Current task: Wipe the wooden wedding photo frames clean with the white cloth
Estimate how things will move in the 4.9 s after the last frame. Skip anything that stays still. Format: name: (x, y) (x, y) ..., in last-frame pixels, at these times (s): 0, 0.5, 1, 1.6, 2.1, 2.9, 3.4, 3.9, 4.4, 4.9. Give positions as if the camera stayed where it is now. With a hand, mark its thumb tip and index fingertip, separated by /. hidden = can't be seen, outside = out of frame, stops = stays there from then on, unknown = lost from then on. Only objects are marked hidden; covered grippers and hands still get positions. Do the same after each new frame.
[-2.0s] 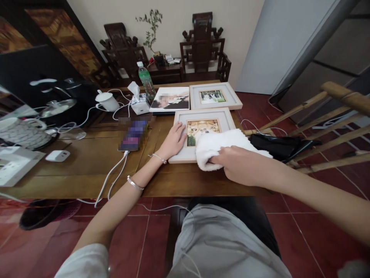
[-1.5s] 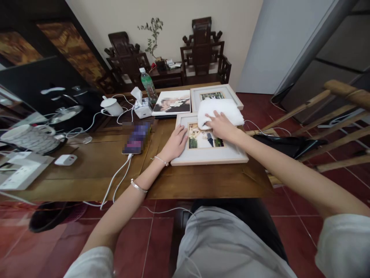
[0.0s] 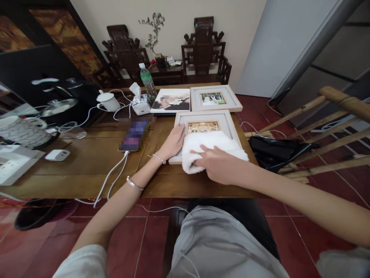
white cloth: (212, 148) (201, 113) (243, 141) (239, 113) (242, 150) (206, 110) (242, 129) (225, 130) (224, 128) (218, 135)
right hand: (210, 164)/(195, 167) (190, 129)/(184, 127) (233, 157)/(222, 160) (233, 125)/(224, 123) (242, 164)/(225, 167) (201, 121)/(196, 122) (239, 144)/(228, 145) (224, 143)/(206, 139) (218, 143)/(208, 142) (215, 150)/(198, 148)

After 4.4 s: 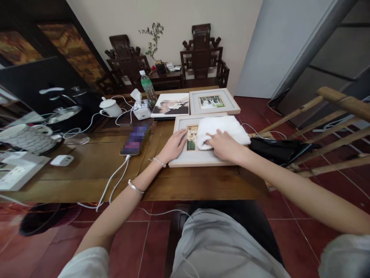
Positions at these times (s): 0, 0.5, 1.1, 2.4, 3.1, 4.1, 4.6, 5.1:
white cloth: (222, 130) (216, 137) (213, 138) (232, 140) (236, 123) (222, 115) (217, 163) (214, 116)
right hand: (217, 145)/(207, 144) (214, 152)/(198, 150) (211, 152)/(196, 154) (227, 157)/(215, 160) (230, 137)/(221, 136) (217, 129)/(207, 126) (221, 185)/(208, 191) (212, 130)/(199, 125)

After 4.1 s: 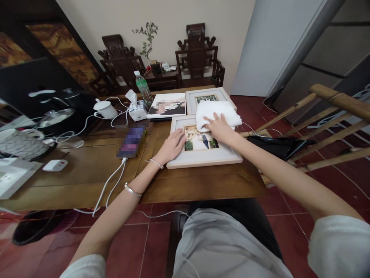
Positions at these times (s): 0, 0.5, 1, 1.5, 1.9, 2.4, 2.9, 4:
white cloth: (218, 114) (215, 162) (211, 115) (199, 135) (228, 137) (192, 117) (219, 112) (198, 121)
left hand: (186, 138)/(187, 133) (185, 138)/(187, 133) (184, 138)/(186, 133) (179, 133)/(179, 120) (186, 140)/(187, 134) (185, 139)/(188, 136) (184, 136)/(186, 133) (183, 132)/(182, 123)
right hand: (214, 128)/(204, 125) (219, 185)/(206, 191) (209, 129)/(196, 125) (197, 150)/(184, 155) (237, 152)/(220, 156) (188, 129)/(178, 129) (214, 123)/(208, 124) (193, 134)/(185, 132)

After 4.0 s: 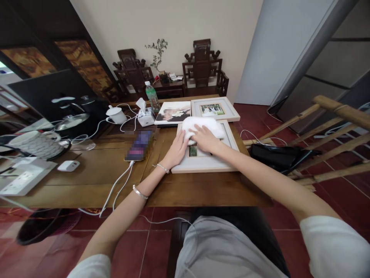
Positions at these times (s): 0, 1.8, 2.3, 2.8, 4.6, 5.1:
white cloth: (202, 128) (255, 147) (243, 156) stops
wooden frame with golden-toned wedding photo: (205, 144) (192, 125) (217, 99) hidden hidden (217, 109)
wooden frame with green garden wedding photo: (212, 110) (212, 110) (209, 109) (207, 109) (192, 139) (191, 149)
left hand: (188, 138)/(187, 130) (167, 128)/(171, 128) (188, 98)/(191, 96) (206, 122)/(206, 122) (162, 162)/(159, 153) (164, 174)/(163, 164)
right hand: (197, 140)/(190, 138) (258, 158)/(244, 161) (264, 100)/(251, 104) unknown

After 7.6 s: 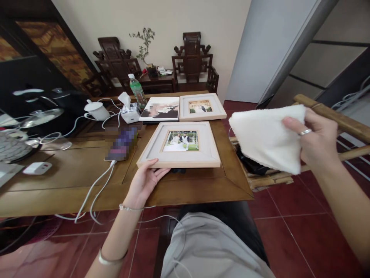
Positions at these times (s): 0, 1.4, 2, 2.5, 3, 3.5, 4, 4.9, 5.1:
white cloth: (269, 137) (222, 139) (217, 126) (180, 120) (215, 117) (226, 143) (219, 127) (207, 120) (214, 139)
wooden frame with green garden wedding photo: (181, 141) (189, 142) stops
left hand: (159, 162)/(155, 156) (166, 140)/(175, 135) (170, 143)/(176, 138) (165, 145)/(176, 139) (165, 146)/(175, 138) (165, 145)/(174, 137) (165, 146)/(174, 136) (168, 142)/(174, 135) (169, 142)/(175, 135)
right hand: (281, 120)/(284, 122) (231, 151)/(211, 146) (227, 140)/(214, 133) (173, 129)/(168, 129) (210, 124)/(203, 126) (221, 152)/(212, 157) (215, 137)/(206, 137) (207, 133)/(194, 130) (212, 152)/(197, 153)

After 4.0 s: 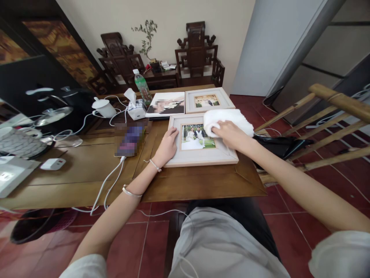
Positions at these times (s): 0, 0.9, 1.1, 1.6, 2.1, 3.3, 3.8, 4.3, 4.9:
white cloth: (228, 122) (214, 115) (222, 134) (217, 128) (221, 142) (217, 150) (212, 112) (213, 151) (207, 117)
left hand: (172, 142)/(181, 131) (175, 138)/(181, 130) stops
right hand: (224, 132)/(214, 132) (215, 128)/(202, 125) (221, 147)/(205, 148) (216, 140)/(200, 134) (219, 156)/(205, 158) (218, 165)/(201, 168) (210, 125)/(195, 120) (215, 166)/(197, 169) (204, 130)/(192, 126)

